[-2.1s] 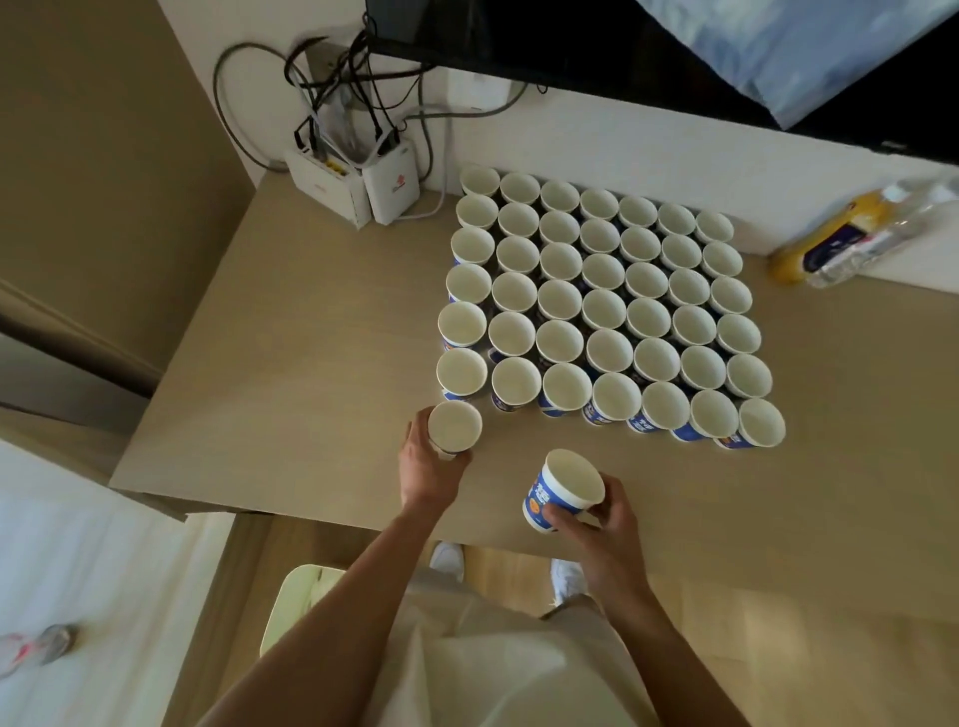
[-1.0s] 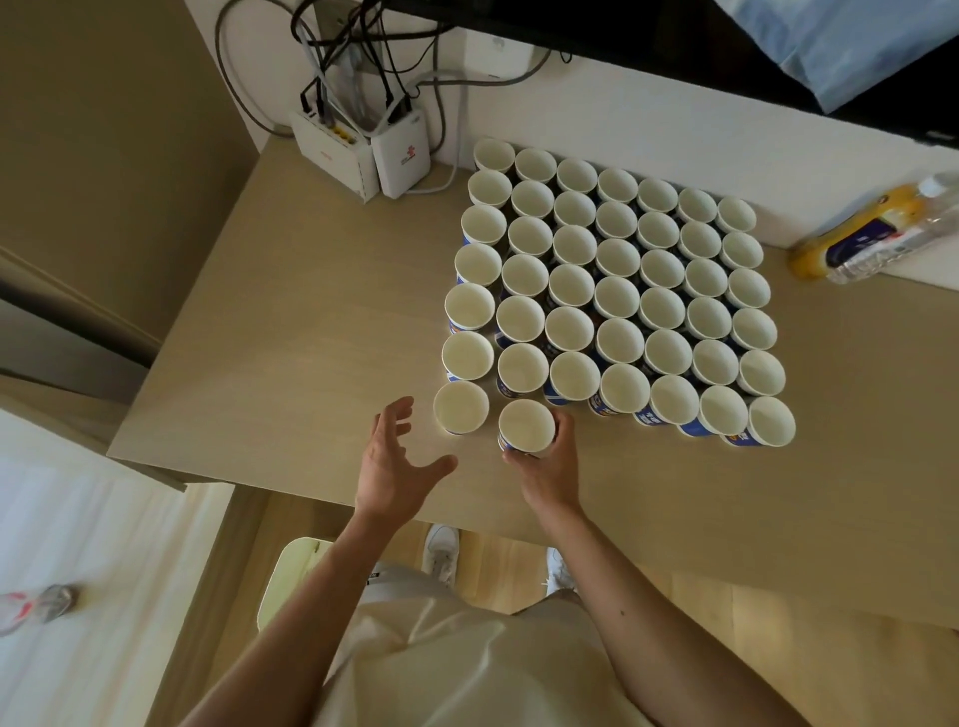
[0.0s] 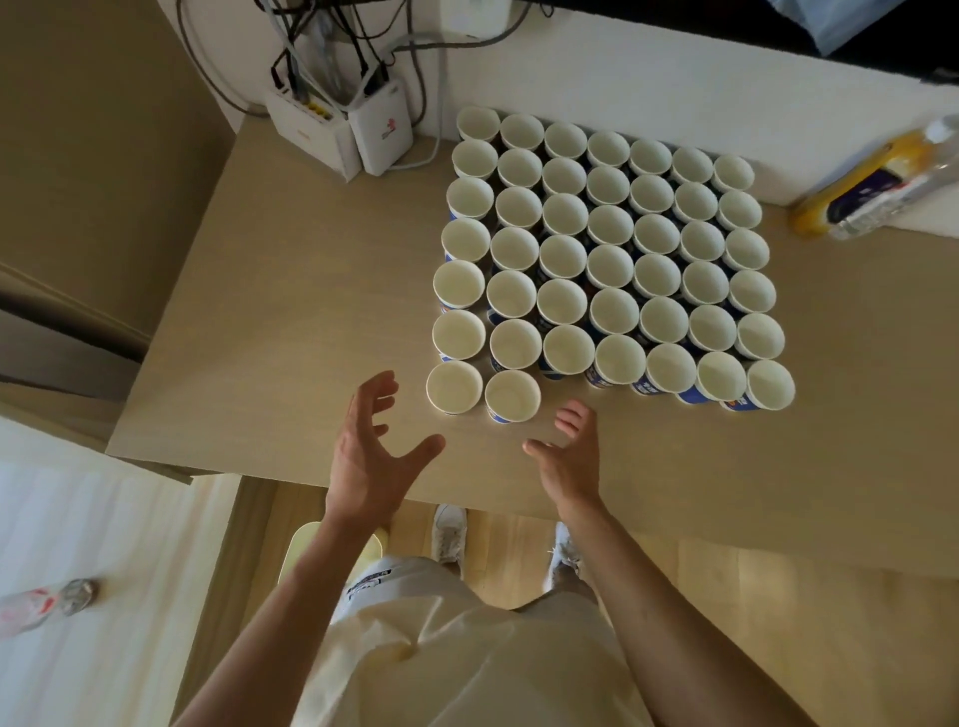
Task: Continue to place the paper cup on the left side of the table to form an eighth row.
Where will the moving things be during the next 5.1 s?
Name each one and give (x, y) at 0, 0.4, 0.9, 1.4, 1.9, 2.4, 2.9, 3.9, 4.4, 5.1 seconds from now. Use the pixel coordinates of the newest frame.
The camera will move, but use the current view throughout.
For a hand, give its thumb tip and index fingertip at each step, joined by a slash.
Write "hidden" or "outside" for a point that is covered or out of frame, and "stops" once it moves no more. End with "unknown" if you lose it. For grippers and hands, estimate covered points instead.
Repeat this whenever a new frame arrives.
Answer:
left hand: (443, 440)/(394, 376) (631, 432)/(591, 368) outside outside outside outside outside outside outside outside
right hand: (523, 441)/(562, 405) (687, 436)/(733, 421) outside outside outside outside outside outside outside outside

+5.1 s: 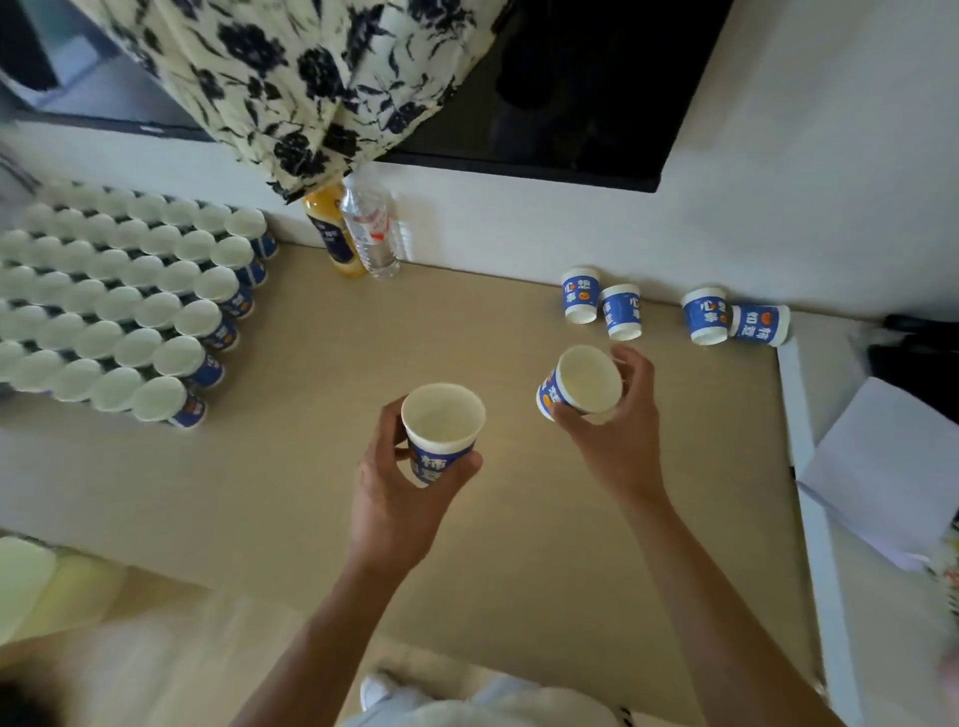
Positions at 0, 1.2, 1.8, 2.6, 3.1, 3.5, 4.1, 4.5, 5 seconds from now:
blue and white paper cup: (441, 430) outside outside outside outside outside outside (0, 424) (23, 413)
blue and white paper cup: (580, 382) outside outside outside outside stops
left hand: (475, 461)/(432, 404) outside outside outside outside outside outside outside outside
right hand: (554, 402)/(607, 355) outside outside outside outside/(15, 394) outside/(49, 413) outside outside/(25, 416) (9, 433)/(44, 406)

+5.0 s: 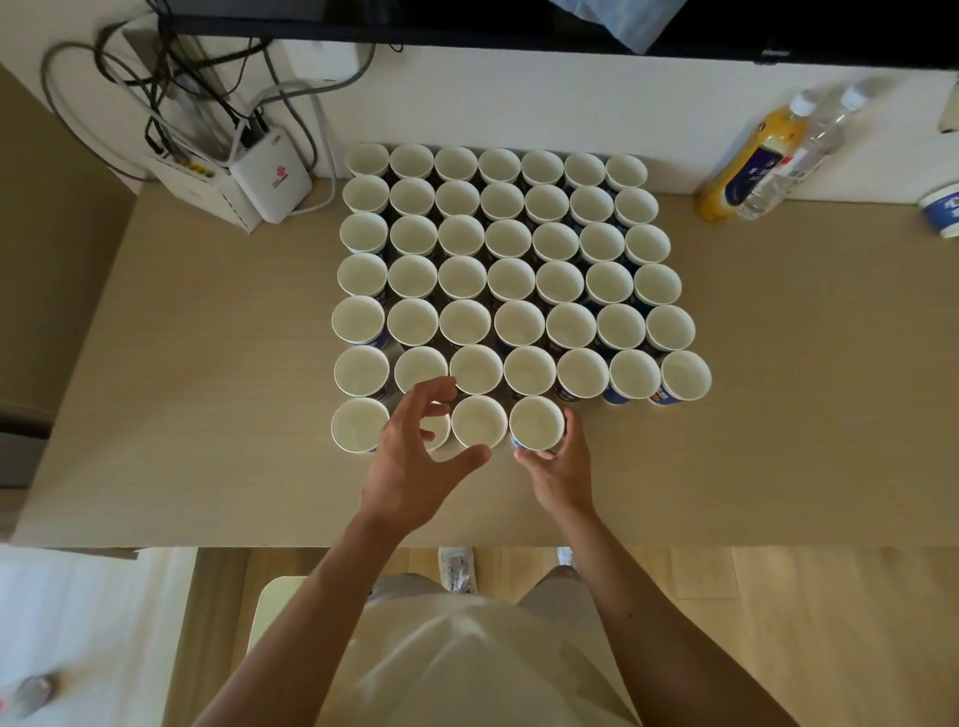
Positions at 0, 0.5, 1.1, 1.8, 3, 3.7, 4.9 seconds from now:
left hand: (488, 448)/(454, 384) (570, 445)/(541, 377) outside outside outside outside outside
right hand: (517, 450)/(545, 412) (609, 477)/(651, 438) outside outside outside outside (949, 207)/(945, 213)

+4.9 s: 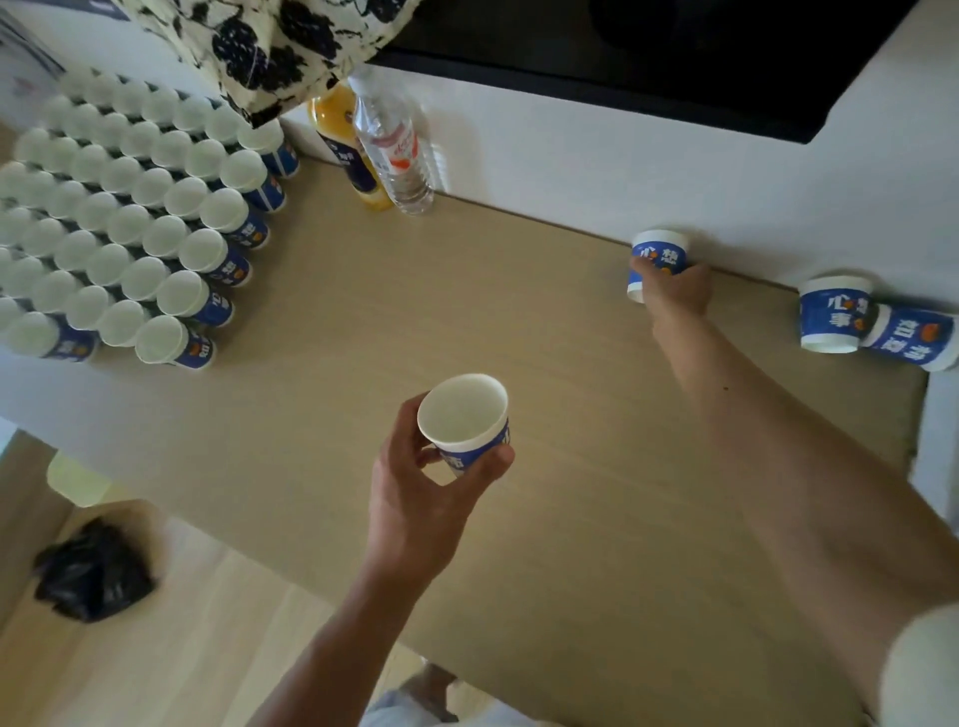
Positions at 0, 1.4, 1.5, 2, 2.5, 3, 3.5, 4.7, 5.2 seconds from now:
blue and white paper cup: (466, 423) outside outside outside outside outside outside outside outside
blue and white paper cup: (656, 262) (9, 550) outside (3, 417) (47, 385) (93, 364) (109, 358) (22, 348) (22, 348)
left hand: (509, 450)/(465, 397) outside outside outside outside outside outside outside outside
right hand: (630, 258)/(666, 268) outside/(21, 531) outside/(12, 505) outside/(8, 406) (34, 415)/(51, 372) (65, 386)/(124, 358) (102, 383)/(129, 355) (58, 395)/(95, 378) (100, 391)/(133, 367)

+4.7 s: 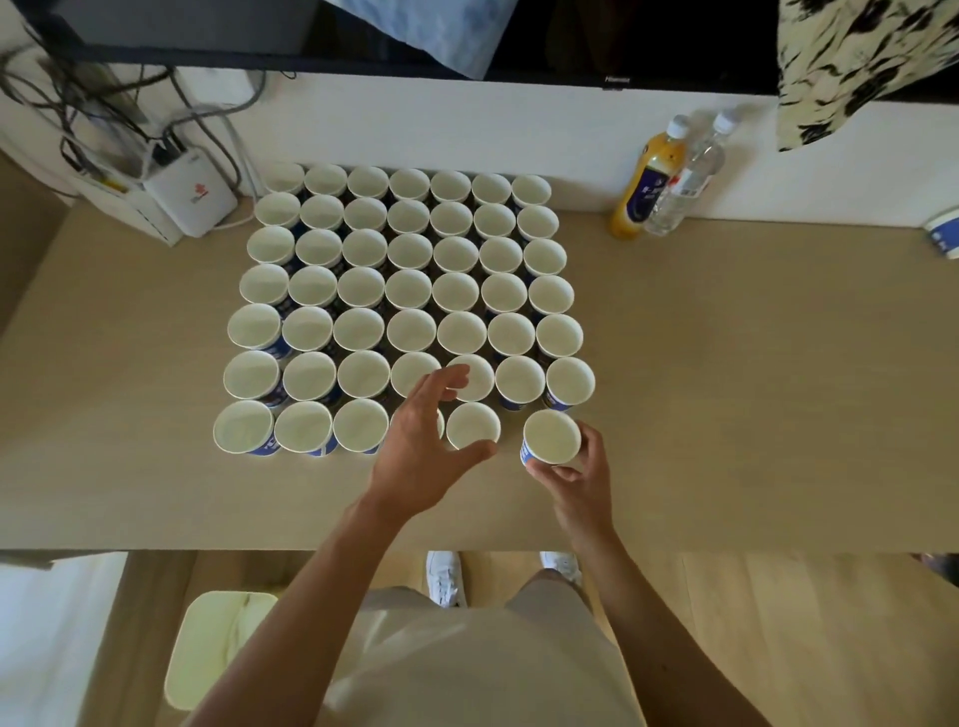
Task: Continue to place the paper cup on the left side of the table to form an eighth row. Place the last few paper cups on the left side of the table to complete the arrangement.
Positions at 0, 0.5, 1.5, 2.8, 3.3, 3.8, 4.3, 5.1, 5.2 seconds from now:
blue and white paper cup: (550, 439) (526, 433) stops
blue and white paper cup: (945, 232) (945, 232) (945, 232) (945, 232) (945, 232) (945, 230) (934, 241) outside outside
left hand: (496, 446)/(466, 370) (478, 450)/(449, 384) (624, 451)/(602, 390) outside outside outside outside outside outside
right hand: (527, 462)/(561, 429) (509, 460)/(542, 421) (643, 451)/(678, 426) outside outside (953, 234)/outside outside outside outside

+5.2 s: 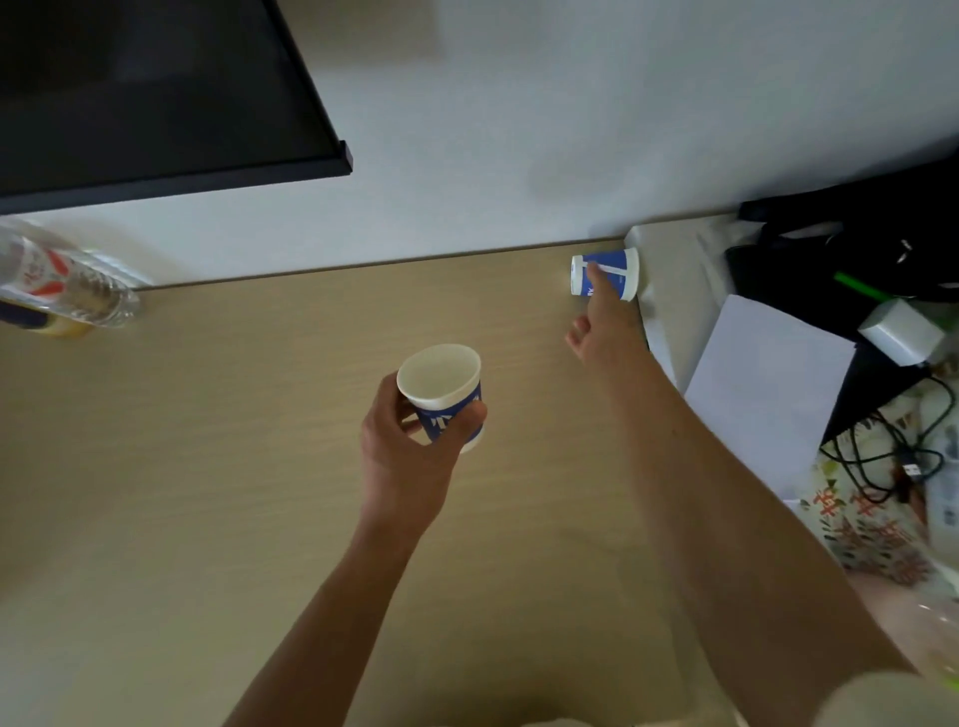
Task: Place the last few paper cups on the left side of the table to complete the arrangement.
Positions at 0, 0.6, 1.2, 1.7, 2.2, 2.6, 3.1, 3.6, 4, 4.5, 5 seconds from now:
blue and white paper cup: (444, 393) (412, 417) (280, 597) outside outside outside outside outside outside outside outside
blue and white paper cup: (605, 274) (569, 298) (465, 438) outside outside outside outside outside stops
left hand: (479, 409)/(437, 369) (456, 432)/(406, 393) (339, 616)/(280, 566) outside outside outside outside outside outside outside outside
right hand: (582, 264)/(579, 297) (545, 296)/(582, 302) (432, 473)/(477, 411) outside outside outside outside outside outside outside outside

